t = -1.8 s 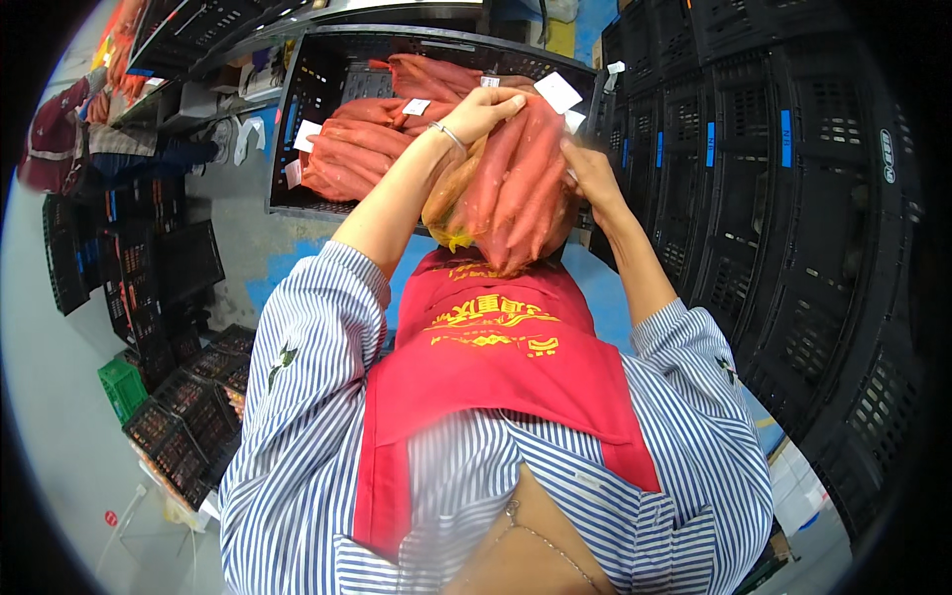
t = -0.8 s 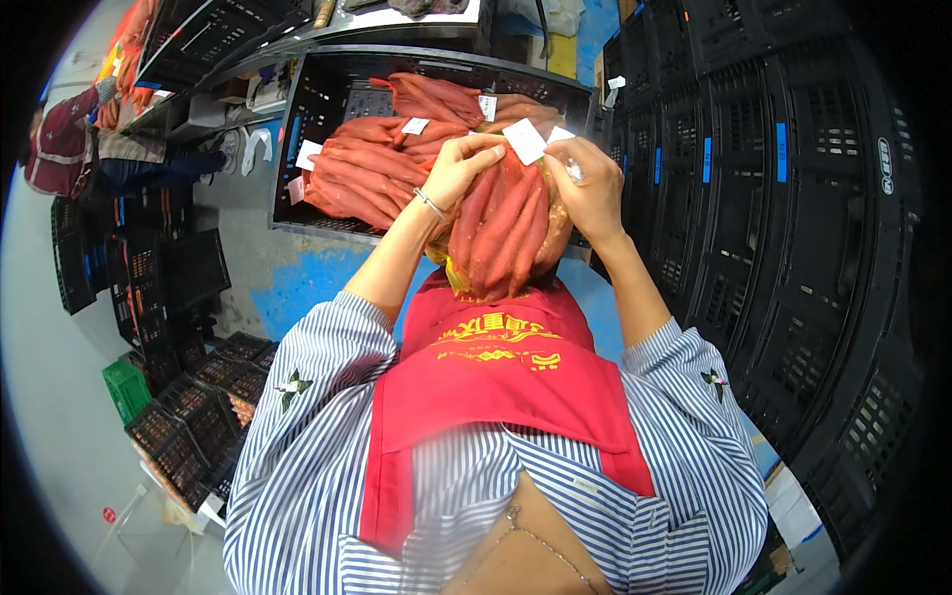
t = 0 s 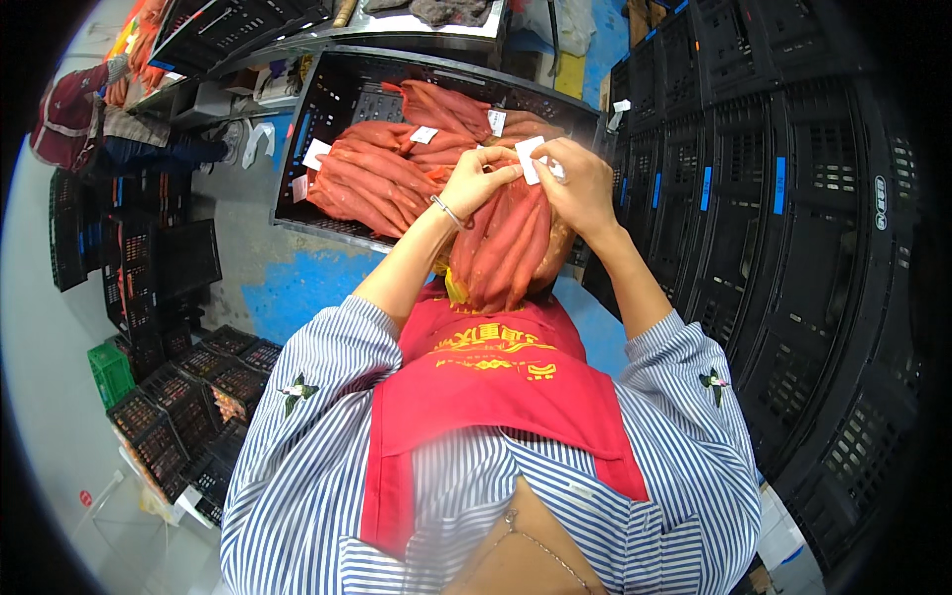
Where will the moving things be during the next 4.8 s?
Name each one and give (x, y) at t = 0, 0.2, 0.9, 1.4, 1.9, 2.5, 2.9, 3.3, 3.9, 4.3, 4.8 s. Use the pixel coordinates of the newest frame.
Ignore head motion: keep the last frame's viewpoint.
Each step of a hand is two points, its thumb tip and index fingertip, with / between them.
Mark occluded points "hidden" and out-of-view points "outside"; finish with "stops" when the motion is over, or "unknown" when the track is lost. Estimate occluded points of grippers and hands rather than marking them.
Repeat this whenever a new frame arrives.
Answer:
crumpled white label scraps: (556, 170) (549, 161) (585, 177) (579, 172) (576, 169) (557, 157) (566, 170) (588, 178) (300, 196) (216, 202) (175, 164)
small white used label: hidden hidden hidden (507, 158) (518, 159) (456, 123) (418, 103) (380, 86) (287, 176) (210, 191) hidden
left hand: (519, 171)/(524, 163) (515, 164)/(520, 157) (507, 157)/(513, 145) (518, 163)/(523, 147) (529, 165)/(526, 152) (522, 150)/(522, 149) (508, 146)/(510, 146) (366, 90)/(369, 90) (283, 185)/(281, 184) (200, 224)/(193, 214) (153, 151)/(154, 146)
right hand: (539, 163)/(540, 155) (535, 156)/(536, 150) (556, 168)/(553, 168) (552, 164)/(548, 165) (551, 158)/(548, 164) (530, 148)/(531, 152) (534, 158)/(536, 169) (561, 162)/(566, 159) (293, 160)/(293, 167) (220, 186)/(226, 171) (164, 155)/(178, 133)

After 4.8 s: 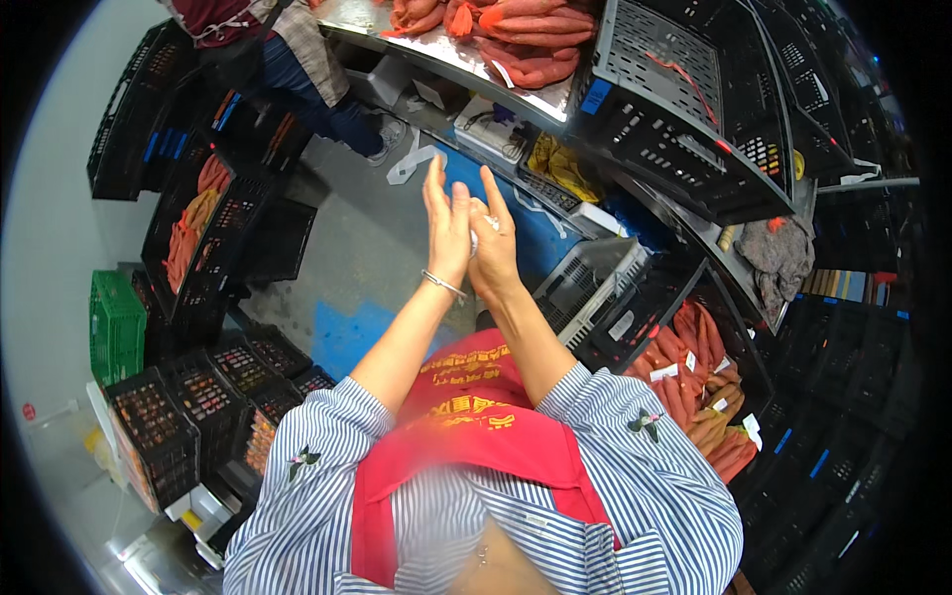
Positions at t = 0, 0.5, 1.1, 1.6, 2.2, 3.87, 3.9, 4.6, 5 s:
crumpled white label scraps: (479, 232) (447, 163) (466, 203) (478, 227) (536, 261) hidden hidden hidden hidden
left hand: (460, 186)/(436, 159) (436, 155)/(448, 142) (360, 134)/(367, 165) (456, 197)/(471, 216) (416, 213)/(423, 209) (304, 149)/(307, 148) (307, 143)/(309, 142) (314, 122)/(317, 124) (315, 121)/(318, 120)
right hand: (468, 204)/(482, 174) (468, 121)/(469, 123) (403, 177)/(401, 176) (480, 227)/(482, 224) (540, 261)/(544, 267) outside outside outside outside

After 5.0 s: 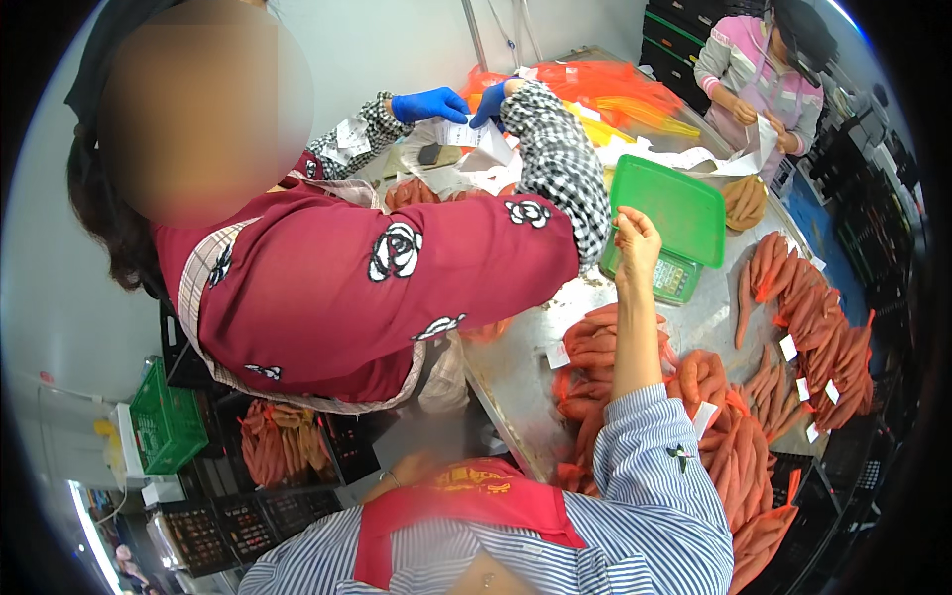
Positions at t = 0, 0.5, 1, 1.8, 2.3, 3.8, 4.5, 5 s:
long white strip of labels: (469, 140) (469, 140) (469, 140) (469, 140) (688, 265) outside outside outside
left hand: (433, 465)/(437, 454) (433, 468)/(436, 456) (436, 470)/(438, 457) (424, 465)/(426, 452) (429, 463)/(433, 450) outside outside outside
right hand: (619, 216)/(618, 209) (594, 197)/(591, 189) (599, 172)/(597, 163) (656, 185)/(679, 171) (756, 295)/(768, 279) outside outside outside

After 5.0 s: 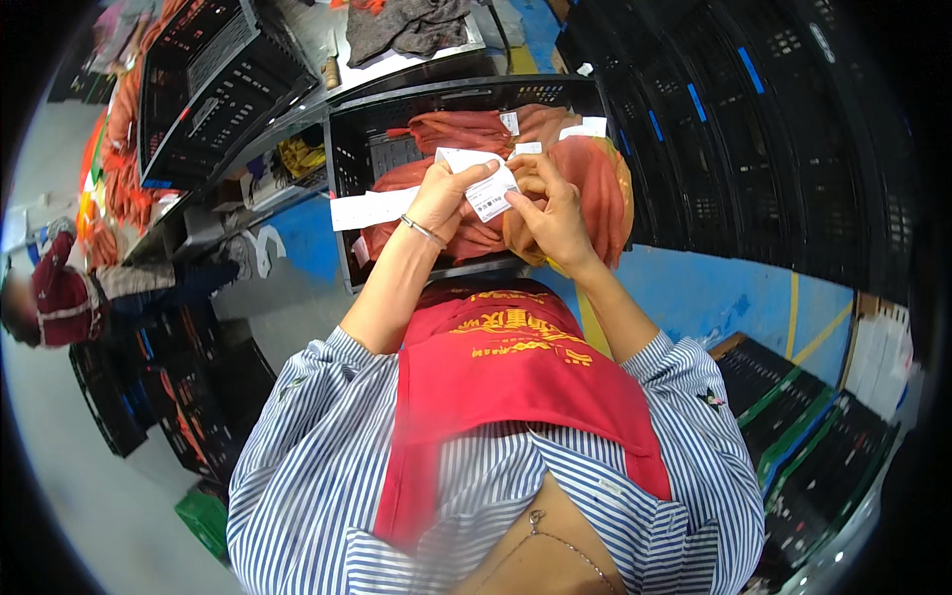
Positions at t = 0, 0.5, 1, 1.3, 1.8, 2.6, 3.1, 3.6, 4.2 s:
long white strip of labels: (424, 190) (433, 182) (424, 166) (444, 165) (456, 134) (456, 128) (454, 123) (480, 121) (514, 112)
white printed sticker label: (491, 199) (508, 194) (581, 125) (587, 124) (585, 140) (580, 131) stops
white printed sticker label: hidden hidden hidden hidden hidden hidden (508, 133) (528, 136) (601, 127)
left hand: (493, 167)/(498, 162) (511, 165)/(508, 159) (489, 137)/(500, 135) (549, 141)/(562, 146) (557, 129)/(564, 135) (521, 97)/(542, 104) (498, 115)/(505, 110) (529, 127)/(529, 122) (562, 131)/(564, 131)
right hand: (509, 194)/(514, 167) (532, 182)/(531, 172) (600, 132)/(604, 129) (603, 118)/(604, 117) (606, 129)/(605, 130) (603, 103)/(608, 81) (533, 132)/(534, 108) (551, 142)/(555, 136) (616, 126)/(621, 127)

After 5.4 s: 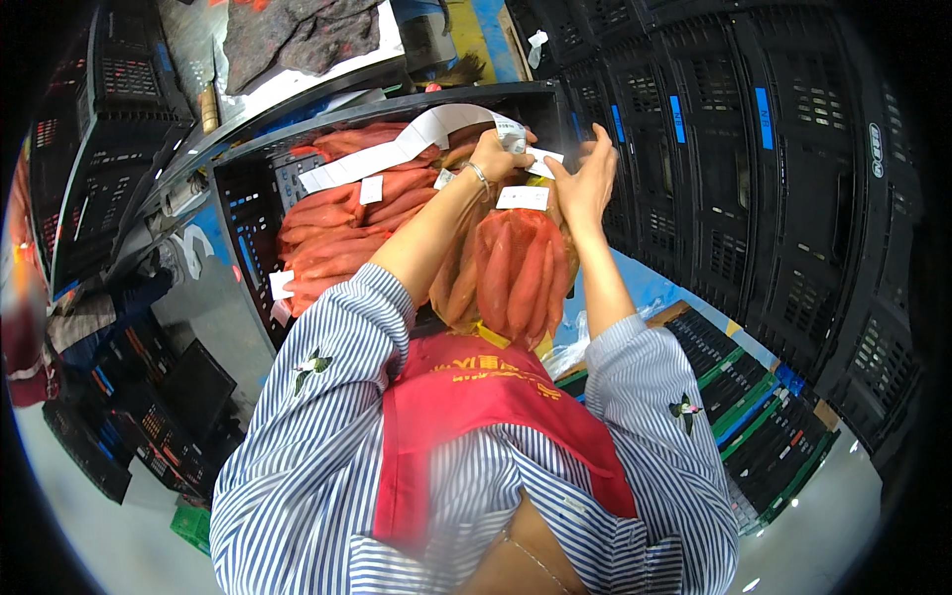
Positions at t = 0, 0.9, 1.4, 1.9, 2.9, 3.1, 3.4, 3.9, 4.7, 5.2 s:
long white strip of labels: (424, 129) (239, 249) (185, 292) (187, 374) (274, 272) (272, 275) (271, 278) (272, 277) (244, 296) (260, 287)
white printed sticker label: hidden (256, 283) (216, 321) (266, 221) (289, 255) (299, 261) (302, 258) (301, 260) hidden hidden
left hand: (532, 159)/(533, 142) (243, 234)/(250, 222) (193, 278)/(197, 261) (201, 389)/(196, 373) (302, 264)/(296, 254) (300, 268)/(295, 258) (294, 270)/(294, 262) (297, 267)/(294, 261) (224, 296)/(243, 267) (282, 279)/(282, 266)
right hand: (556, 159)/(592, 127) (275, 257)/(266, 250) (202, 303)/(200, 299) (279, 209)/(285, 199) (295, 242)/(298, 233) (304, 248)/(306, 238) (307, 246)/(308, 236) (308, 256)/(304, 237) (286, 317)/(277, 284) (305, 290)/(292, 274)

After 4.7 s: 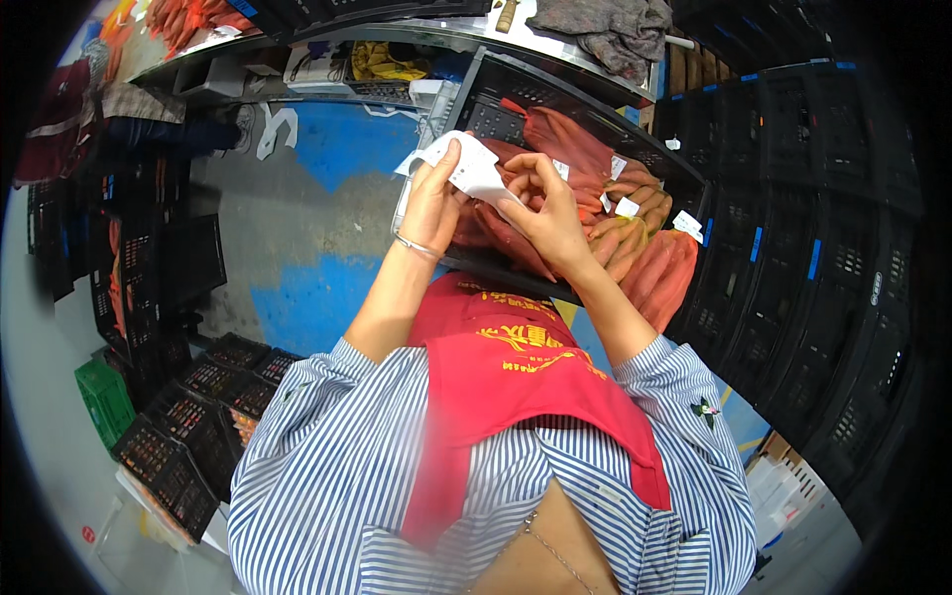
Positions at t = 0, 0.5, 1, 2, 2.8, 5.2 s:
red mesh bag of sweet potatoes: (659, 277) (659, 277) (659, 277) (659, 277) (659, 277) (531, 470)
yellow mesh bag of sweet potatoes: hidden hidden hidden (678, 262) (678, 262) (656, 234)
long white strip of labels: (464, 159) (495, 161) (534, 159) (529, 184) (570, 187) (569, 467)
white printed sticker label: (687, 229) (687, 229) (687, 229) (687, 229) (687, 229) (456, 481)
white printed sticker label: (689, 219) (689, 219) (689, 219) (689, 219) (689, 219) (681, 199)
white printed sticker label: hidden (522, 204) (560, 211) (617, 208) (604, 216) hidden
left hand: (449, 143)/(472, 139) (521, 170)/(519, 162) (569, 189)/(566, 182) (602, 208)/(600, 204) (600, 201)/(595, 202) (505, 478)/(501, 451)
right hand: (498, 202)/(509, 172) (542, 191)/(545, 171) (577, 202)/(586, 193) (627, 206)/(629, 202) (606, 214)/(612, 211) (644, 225)/(678, 229)

